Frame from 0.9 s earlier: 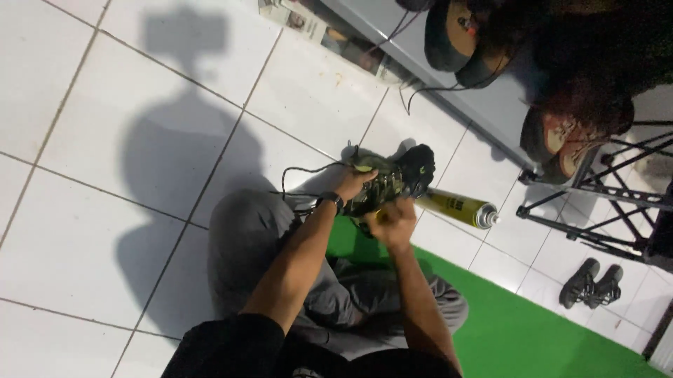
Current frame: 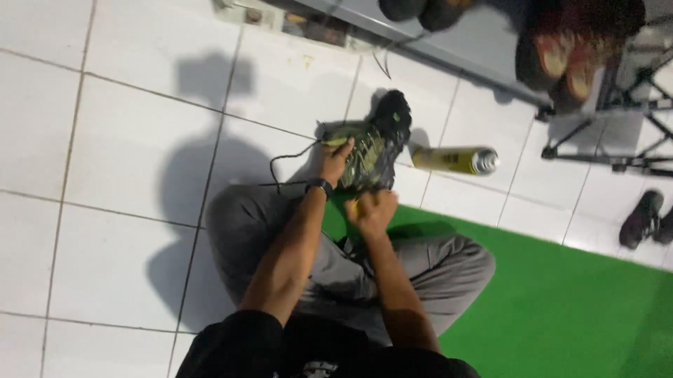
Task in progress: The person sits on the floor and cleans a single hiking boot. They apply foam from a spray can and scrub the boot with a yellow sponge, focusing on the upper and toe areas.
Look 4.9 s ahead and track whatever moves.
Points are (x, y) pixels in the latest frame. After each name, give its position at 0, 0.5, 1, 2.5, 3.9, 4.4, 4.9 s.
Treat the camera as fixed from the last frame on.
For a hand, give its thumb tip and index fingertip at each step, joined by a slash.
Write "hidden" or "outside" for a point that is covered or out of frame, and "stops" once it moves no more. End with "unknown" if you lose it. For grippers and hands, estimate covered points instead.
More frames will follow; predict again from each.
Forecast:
green and black hiking boot: (373, 145) (359, 143) (361, 142) (378, 147) (330, 167) (331, 176) (335, 178)
yellow scrubbing brush cap: (354, 207) (402, 160) (365, 211) (407, 217) (388, 167) (368, 181) (379, 177)
left hand: (357, 136)/(355, 155) (347, 155)/(337, 147) (352, 171)/(344, 162) (382, 180)/(365, 166) (342, 193)/(340, 172) (366, 198)/(364, 180) (350, 195)/(348, 180)
right hand: (351, 200)/(362, 203) (394, 152)/(404, 149) (366, 201)/(373, 205) (421, 216)/(413, 201) (387, 159)/(406, 147) (356, 197)/(353, 172) (368, 190)/(364, 167)

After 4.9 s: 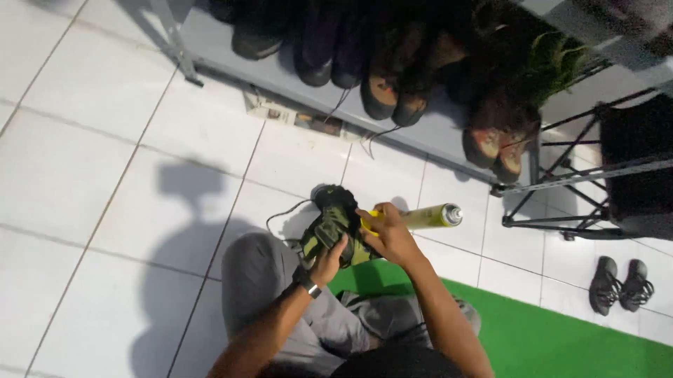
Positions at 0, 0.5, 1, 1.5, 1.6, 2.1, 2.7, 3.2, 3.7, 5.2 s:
green and black hiking boot: (333, 225) (334, 225) (336, 220) (330, 211) (331, 206) (299, 203) (305, 208) (297, 208) (302, 209) (304, 207)
yellow scrubbing brush cap: (370, 222) (368, 231) (381, 232) (374, 216) (345, 234) (318, 229) (340, 197) (320, 199) (335, 193) (339, 193)
left hand: (347, 237)/(344, 229) (342, 241)/(346, 252) (317, 228)/(336, 220) (312, 220)/(331, 213) (303, 210)/(335, 211) (274, 217)/(280, 211) (276, 214)/(292, 203) (267, 214)/(296, 204) (275, 213)/(303, 204) (282, 207)/(304, 196)
right hand: (361, 233)/(358, 213) (359, 231)/(368, 220) (373, 227)/(393, 220) (367, 207)/(389, 206) (334, 229)/(353, 227) (304, 226)/(327, 219) (331, 187)/(342, 182) (312, 192)/(324, 180) (328, 185)/(337, 176) (335, 183)/(341, 186)

